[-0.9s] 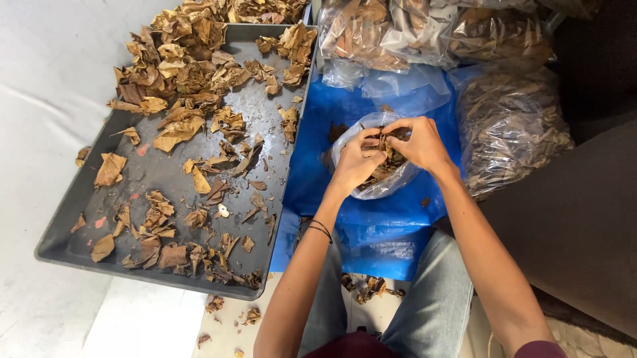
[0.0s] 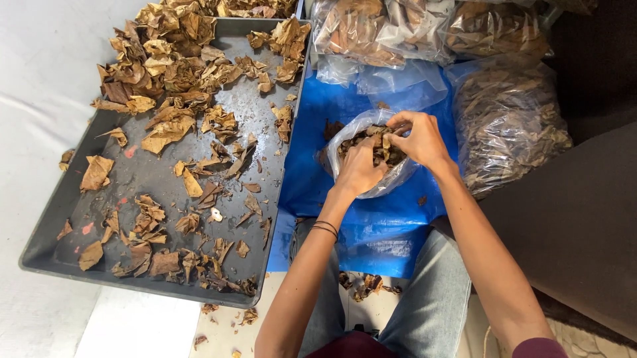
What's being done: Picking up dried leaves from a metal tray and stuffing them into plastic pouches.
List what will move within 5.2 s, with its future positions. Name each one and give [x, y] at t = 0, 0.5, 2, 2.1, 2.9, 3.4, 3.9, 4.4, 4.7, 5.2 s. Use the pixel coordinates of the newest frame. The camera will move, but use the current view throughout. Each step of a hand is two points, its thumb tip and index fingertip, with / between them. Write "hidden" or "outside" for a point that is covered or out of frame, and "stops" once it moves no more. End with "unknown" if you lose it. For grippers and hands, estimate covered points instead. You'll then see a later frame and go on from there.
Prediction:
small bunch of dried leaf pieces with stem: [200, 266] [200, 266] [200, 266] [200, 266] [167, 259] [172, 259] [173, 251] [196, 218] [254, 186] [352, 144]
left hand: [381, 164]/[373, 139] [386, 168]/[382, 142] [266, 189]/[269, 178] [247, 200]/[250, 189] [170, 273]/[174, 249] [178, 274]/[180, 252] [167, 263]/[175, 252] [186, 230]/[192, 215] [248, 194]/[252, 183] [348, 149]/[354, 133]
right hand: [390, 141]/[389, 126] [393, 147]/[387, 138] [276, 170]/[261, 168] [257, 184]/[242, 181] [209, 262]/[176, 260] [201, 262]/[195, 262] [209, 245]/[203, 246] [221, 211]/[214, 213] [267, 181]/[259, 181] [366, 146]/[360, 142]

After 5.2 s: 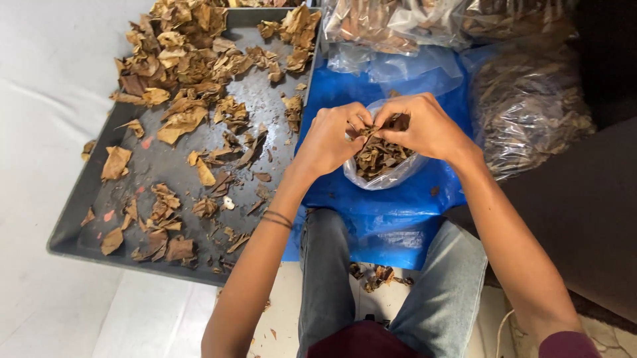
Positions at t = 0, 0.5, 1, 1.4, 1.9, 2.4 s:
small bunch of dried leaf pieces with stem: [368, 132] [384, 130] [387, 134] [387, 136] [376, 132] hidden
left hand: [364, 137]/[370, 121] [376, 136]/[379, 128] [378, 144]/[383, 141] [377, 145]/[380, 141] [365, 144]/[368, 138] [288, 162]/[291, 152]
right hand: [383, 134]/[376, 130] [398, 130]/[393, 129] [399, 137]/[390, 133] [396, 135]/[392, 131] [388, 128]/[382, 126] [312, 147]/[303, 142]

